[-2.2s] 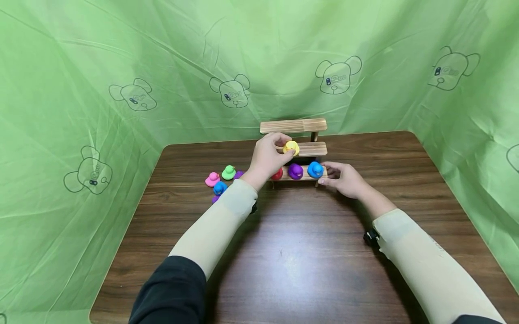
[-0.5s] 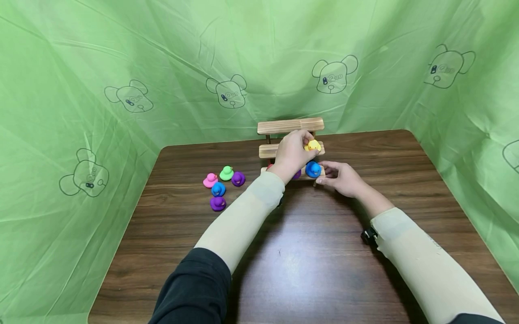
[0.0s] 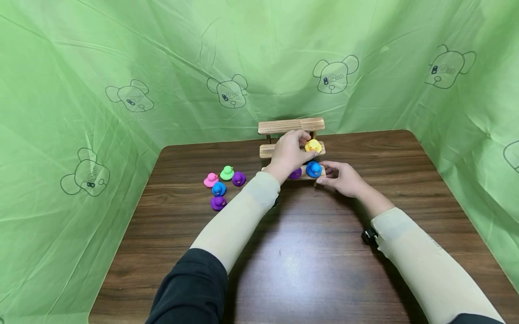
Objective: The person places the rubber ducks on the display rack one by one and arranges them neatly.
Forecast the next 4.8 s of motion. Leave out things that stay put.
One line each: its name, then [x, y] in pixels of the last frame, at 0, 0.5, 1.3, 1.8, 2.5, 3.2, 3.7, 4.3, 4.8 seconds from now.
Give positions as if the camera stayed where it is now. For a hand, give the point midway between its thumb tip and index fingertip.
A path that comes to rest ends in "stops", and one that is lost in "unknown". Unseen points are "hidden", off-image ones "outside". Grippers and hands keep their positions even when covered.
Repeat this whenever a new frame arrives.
left hand: [314, 146] [305, 145] [263, 147] [229, 153] [208, 169] [210, 176] [210, 177] [209, 177] [210, 170]

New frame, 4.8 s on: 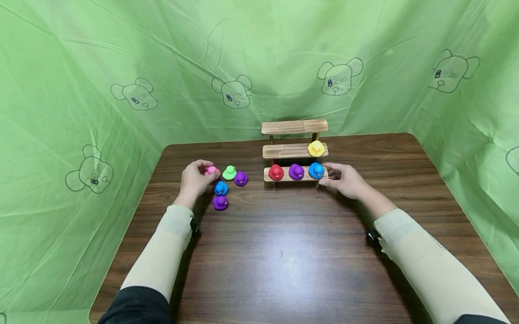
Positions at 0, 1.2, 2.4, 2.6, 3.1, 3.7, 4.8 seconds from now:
pink rubber duck: [211, 171] [236, 157] [271, 147] [276, 146] [285, 146] [295, 147] [295, 148]
left hand: [213, 169] [236, 154] [270, 143] [275, 142] [285, 143] [295, 144] [295, 145]

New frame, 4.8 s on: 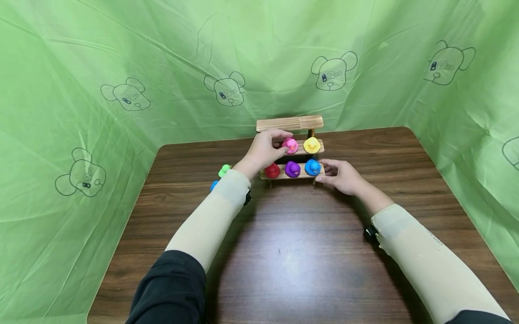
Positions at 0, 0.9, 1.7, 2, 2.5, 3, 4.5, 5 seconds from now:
blue rubber duck: [213, 185] [213, 185] [213, 185] [213, 185] [213, 185] [217, 188] [215, 184] [217, 175]
left hand: [290, 142] [270, 141] [233, 157] [224, 168] [215, 182] [214, 187] [212, 184] [216, 175]

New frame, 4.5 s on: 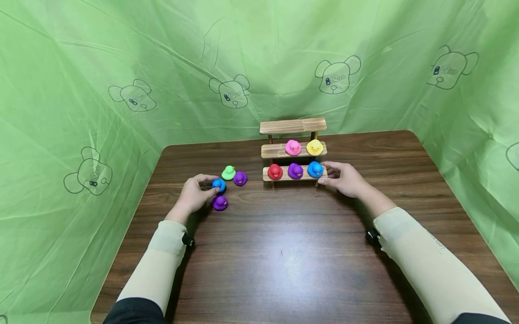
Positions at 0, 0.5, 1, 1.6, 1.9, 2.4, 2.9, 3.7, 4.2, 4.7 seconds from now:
blue rubber duck: [219, 185] [222, 177] [232, 167] [245, 158] [252, 154] [262, 149] [270, 148] stops
left hand: [216, 185] [220, 176] [230, 166] [244, 156] [250, 152] [262, 147] [272, 145] [274, 146] [274, 146] [262, 146]

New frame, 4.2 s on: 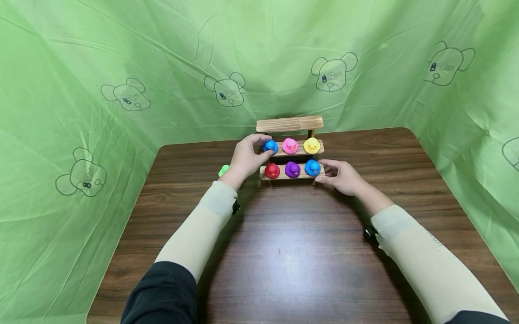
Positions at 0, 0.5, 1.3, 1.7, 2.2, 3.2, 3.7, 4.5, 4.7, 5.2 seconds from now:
purple rubber duck: [238, 179] [238, 179] [238, 179] [238, 179] [238, 177] [235, 166] [235, 159] [257, 139] [264, 132] [287, 123]
left hand: [271, 145] [258, 145] [229, 162] [230, 171] [235, 176] [233, 167] [233, 158] [255, 135] [262, 128] [287, 117]

